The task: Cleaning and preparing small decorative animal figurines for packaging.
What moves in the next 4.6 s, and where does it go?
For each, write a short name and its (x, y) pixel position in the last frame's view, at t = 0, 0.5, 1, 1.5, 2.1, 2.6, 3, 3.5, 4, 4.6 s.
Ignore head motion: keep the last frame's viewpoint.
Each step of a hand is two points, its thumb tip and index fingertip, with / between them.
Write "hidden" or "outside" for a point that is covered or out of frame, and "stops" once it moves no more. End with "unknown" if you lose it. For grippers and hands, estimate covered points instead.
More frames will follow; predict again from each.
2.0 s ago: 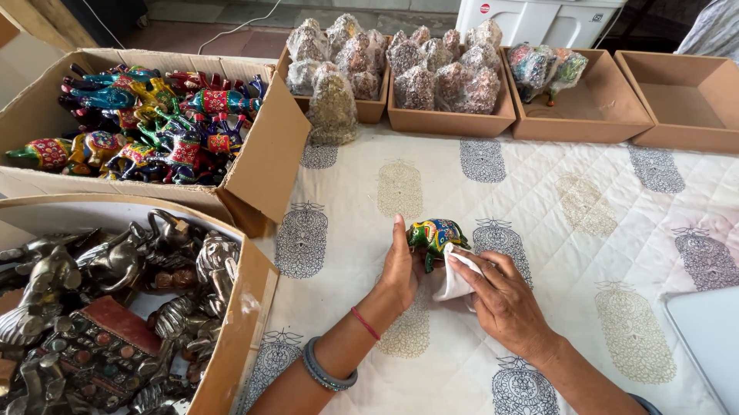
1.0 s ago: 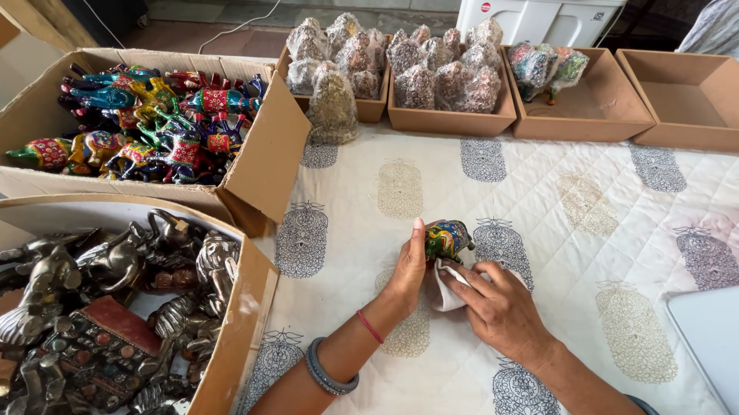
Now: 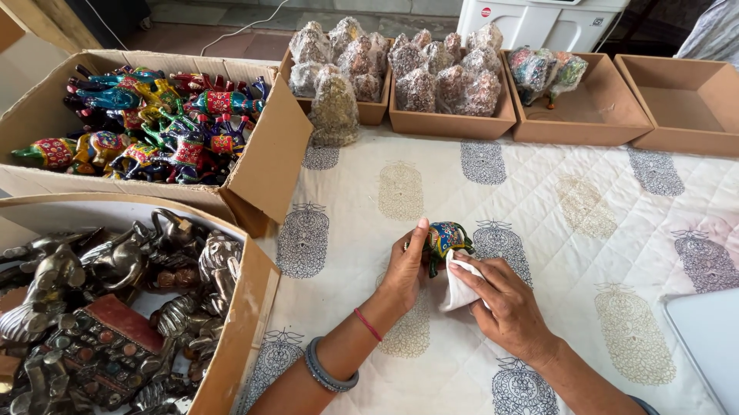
green painted elephant figurine: (446, 242) (444, 246) (452, 246) (460, 266) (458, 265) (467, 247) (467, 247) (459, 240) (458, 250) (456, 247)
white cleaning cloth: (460, 286) (455, 297) (499, 281) (486, 268) (476, 263) (491, 278) (496, 271) (458, 282) (479, 259) (477, 260)
left hand: (423, 220)/(442, 232) (438, 231)/(446, 242) (467, 262)/(462, 236) (468, 290)/(460, 254) (464, 288)/(457, 259) (453, 266)/(442, 226) (461, 279)/(453, 232) (452, 273)/(448, 218) (467, 285)/(455, 222) (457, 240)/(455, 227)
right hand: (480, 300)/(453, 264) (474, 307)/(456, 282) (509, 285)/(510, 267) (489, 260)/(479, 247) (475, 264)/(466, 244) (489, 248)/(486, 252) (492, 255)/(491, 237) (473, 290)/(447, 275) (484, 279)/(464, 250) (477, 280)/(462, 250)

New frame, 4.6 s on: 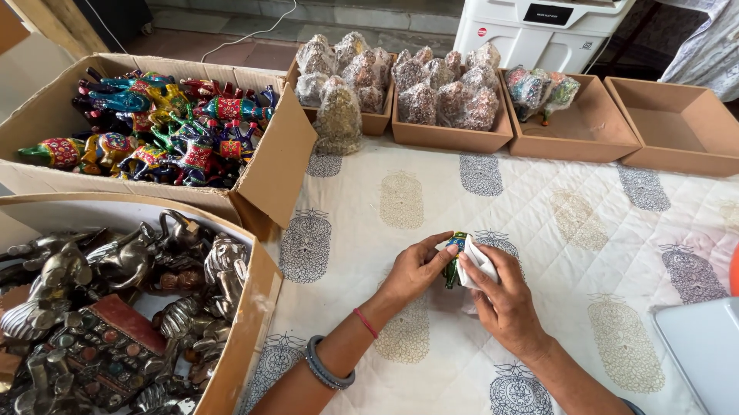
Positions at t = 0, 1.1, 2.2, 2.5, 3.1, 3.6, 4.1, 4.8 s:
green painted elephant figurine: (454, 255) (455, 239) (449, 238) (444, 235) (443, 256) (461, 291) (462, 291) (459, 306)
white cleaning cloth: (475, 267) (463, 277) (449, 287) (448, 281) (456, 276) (482, 283) (495, 284) (486, 292)
left hand: (455, 248)/(452, 236) (451, 247)/(439, 228) (448, 243)/(434, 225) (446, 241)/(430, 223) (431, 236)/(449, 243) (463, 264)/(468, 280) (466, 262)/(467, 267) (470, 265)/(469, 256)
right hand: (474, 287)/(460, 257) (477, 295)/(457, 271) (465, 304)/(452, 280) (468, 301)/(454, 270) (468, 295)/(462, 263) (488, 269)/(479, 267) (496, 266)/(491, 263) (485, 273)/(480, 278)

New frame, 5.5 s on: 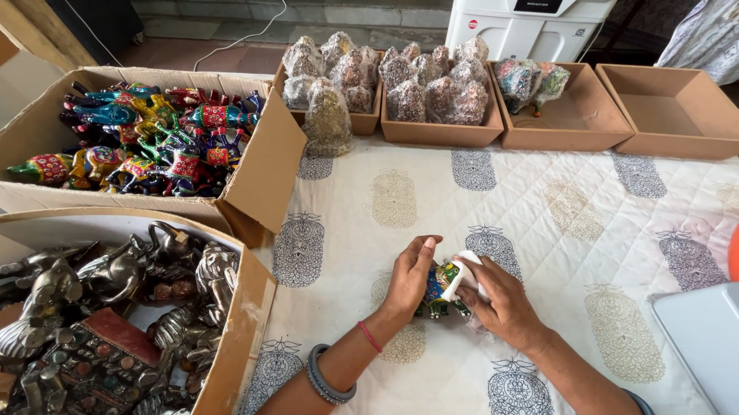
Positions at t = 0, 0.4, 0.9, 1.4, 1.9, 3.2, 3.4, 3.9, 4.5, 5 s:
green painted elephant figurine: (442, 289) (437, 290) (446, 299) (441, 290) (455, 299) (450, 290) (436, 268) (427, 265) (431, 258) (433, 257)
white cleaning cloth: (465, 279) (466, 283) (476, 288) (471, 284) (483, 284) (485, 290) (488, 280) (451, 281) (447, 283) (451, 296)
left hand: (431, 240)/(441, 242) (436, 241)/(449, 251) (444, 248)/(450, 258) (433, 239)/(450, 246) (458, 260)/(456, 270) (448, 252)/(457, 266) (428, 235)/(445, 250) (411, 230)/(434, 244) (423, 233)/(434, 240) (431, 239)/(432, 243)
right hand: (455, 291)/(456, 257) (455, 294)/(456, 262) (472, 273)/(471, 275) (459, 289)/(457, 260) (480, 272)/(479, 267) (478, 271)/(477, 269) (497, 269)/(497, 248) (457, 299)/(447, 262) (461, 298)/(450, 273) (464, 309)/(451, 288)

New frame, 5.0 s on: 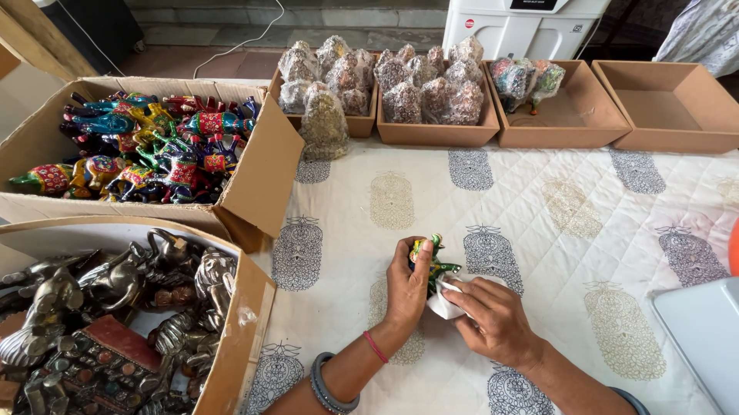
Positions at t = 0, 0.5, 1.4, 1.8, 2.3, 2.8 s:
green painted elephant figurine: (430, 261) (426, 260) (438, 262) (451, 266) (440, 257) (443, 260)
white cleaning cloth: (448, 299) (441, 304) (464, 290) (481, 269) (487, 262) (468, 260)
left hand: (427, 242)/(428, 246) (409, 236)/(425, 240) (439, 269)/(440, 240) (462, 286)/(454, 239) (441, 274)/(434, 225) (450, 279)/(442, 235)
right hand: (462, 312)/(447, 291) (460, 312)/(436, 289) (476, 283)/(464, 261) (469, 266)/(469, 242) (487, 249)/(492, 230) (472, 269)/(476, 246)

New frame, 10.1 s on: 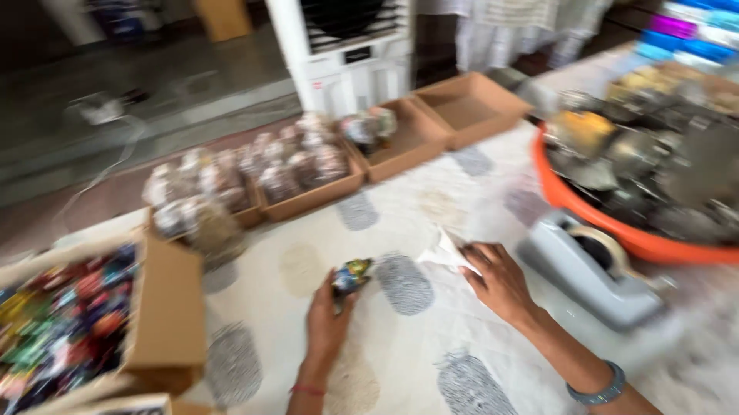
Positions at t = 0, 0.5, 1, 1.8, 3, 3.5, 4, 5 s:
white cleaning cloth: (448, 254) (485, 276) stops
piece of bubble wrap: hidden hidden hidden (630, 345) (335, 322) (338, 312) (343, 338) (382, 304)
left hand: (351, 296)/(330, 270) (360, 298)/(337, 267) (354, 300)/(329, 272) (335, 302)/(327, 282) (334, 325)/(353, 305) (310, 320)/(327, 300) (330, 322)/(336, 308) (320, 316)/(317, 317)
right hand: (462, 272)/(462, 252) (707, 364)/(710, 348) outside (655, 325)/(648, 305) (364, 339)/(356, 301) (395, 286)/(395, 289) (371, 329)/(366, 300) (434, 251)/(426, 256)

